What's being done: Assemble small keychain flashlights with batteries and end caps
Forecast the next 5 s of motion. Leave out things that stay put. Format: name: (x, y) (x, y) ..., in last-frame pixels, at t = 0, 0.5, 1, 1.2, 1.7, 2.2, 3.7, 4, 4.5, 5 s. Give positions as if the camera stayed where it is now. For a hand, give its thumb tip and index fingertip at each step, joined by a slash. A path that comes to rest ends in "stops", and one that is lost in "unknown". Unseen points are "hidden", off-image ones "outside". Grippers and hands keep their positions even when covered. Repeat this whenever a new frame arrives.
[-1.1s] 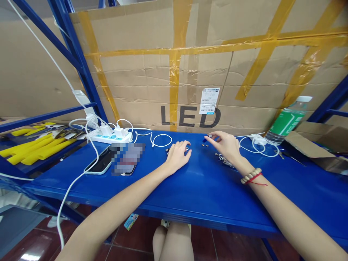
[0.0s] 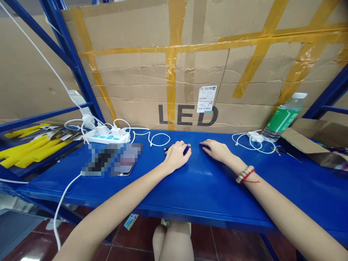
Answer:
right hand: (204, 147)/(200, 144) (208, 147)/(202, 142) (208, 147)/(204, 142) (208, 147)/(203, 143) (206, 148)/(202, 144) (206, 148)/(202, 144) (191, 145)/(190, 145) (191, 147)/(188, 148) stops

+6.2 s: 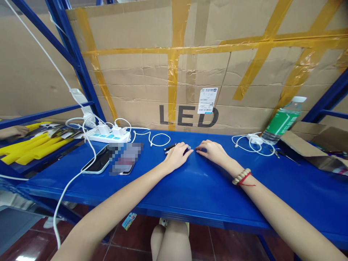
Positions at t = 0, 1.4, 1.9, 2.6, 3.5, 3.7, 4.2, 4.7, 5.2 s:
blue keychain flashlight body: (187, 150) (185, 150) (185, 149) (207, 151) stops
left hand: (192, 150)/(190, 152) (192, 149)/(188, 152) (192, 146)/(187, 155) (211, 155)/(204, 152) (212, 151)/(209, 150) (212, 151)/(210, 150) (213, 150)/(210, 149) stops
right hand: (198, 150)/(197, 151) (195, 140)/(193, 142) (219, 145)/(215, 143) (214, 152)/(211, 150) (215, 148)/(212, 143) (216, 148)/(212, 143) (216, 146)/(212, 144) stops

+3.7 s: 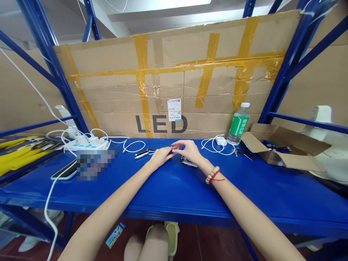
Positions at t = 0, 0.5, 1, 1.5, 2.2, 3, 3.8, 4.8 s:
left hand: (175, 154)/(174, 153) (175, 153)/(174, 152) (176, 153)/(173, 154) (177, 153)/(174, 154) (174, 151)/(174, 146) (174, 153)/(176, 147) (172, 155)/(174, 150) (173, 153)/(174, 145)
right hand: (173, 150)/(171, 146) (174, 149)/(172, 147) (174, 149)/(173, 149) (173, 148)/(171, 148) (191, 146)/(188, 145) (179, 158)/(182, 157) (177, 159)/(181, 159) (176, 149)/(174, 147)

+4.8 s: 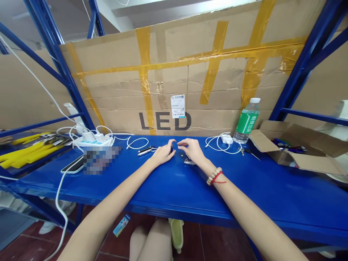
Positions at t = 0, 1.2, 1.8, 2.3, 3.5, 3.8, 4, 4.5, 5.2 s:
blue keychain flashlight body: (172, 149) (174, 145) (179, 154) (182, 153) (172, 165) (172, 164) (172, 162) (168, 159) (168, 163)
small silver button battery: hidden (177, 143) (181, 154) (184, 151) (174, 162) (174, 161) (174, 159) (171, 157) (171, 159)
left hand: (175, 150)/(176, 142) (175, 146)/(176, 148) (178, 155)/(180, 156) (181, 152)/(183, 153) (172, 163)/(175, 165) (171, 162)/(175, 164) (172, 160)/(174, 163) (169, 159)/(174, 158) (168, 163)/(170, 165)
right hand: (178, 146)/(176, 145) (176, 144)/(176, 144) (180, 154)/(183, 159) (182, 151)/(186, 159) (173, 158)/(178, 173) (172, 157)/(178, 173) (172, 156)/(177, 171) (170, 155)/(173, 164) (171, 159)/(171, 160)

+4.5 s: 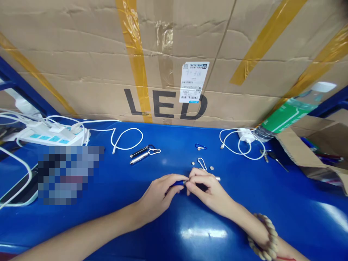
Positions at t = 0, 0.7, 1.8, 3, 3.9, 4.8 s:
blue keychain flashlight body: (179, 183) (179, 188) (182, 192) (162, 179) (156, 181) (157, 179)
small silver button battery: (185, 182) (185, 187) (186, 190) (167, 178) (156, 181) (160, 180)
left hand: (181, 185)/(188, 181) (180, 189)/(182, 190) (181, 190)/(182, 194) (162, 182)/(165, 178) (156, 183)/(163, 180) (158, 181)/(165, 177)
right hand: (185, 182)/(188, 194) (187, 188)/(186, 189) (184, 187)/(189, 190) (165, 178)/(170, 184) (152, 182)/(163, 197) (161, 184)/(162, 181)

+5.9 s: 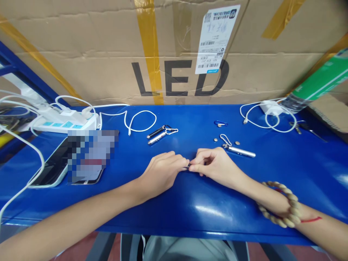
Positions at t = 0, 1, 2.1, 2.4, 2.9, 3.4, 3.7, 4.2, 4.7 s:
blue keychain flashlight body: (184, 167) (185, 162) (184, 161) (185, 162) (185, 162) (185, 163) (184, 163) (181, 159) (182, 161)
small silver button battery: (188, 167) (192, 162) (191, 160) (192, 161) (192, 161) (190, 164) (189, 163) (188, 157) (189, 160)
left hand: (183, 164)/(185, 170) (186, 163)/(192, 160) (186, 163)/(191, 160) (186, 165)/(191, 161) (186, 164)/(191, 161) (185, 165)/(187, 166) (184, 163)/(187, 165) (184, 160)/(187, 158) (185, 163)/(188, 162)
right hand: (186, 167)/(193, 170) (190, 163)/(195, 165) (189, 165)/(194, 163) (189, 167)/(194, 163) (188, 167)/(193, 163) (187, 166)/(192, 164) (188, 166)/(192, 164) (189, 160)/(190, 160) (188, 166)/(195, 168)

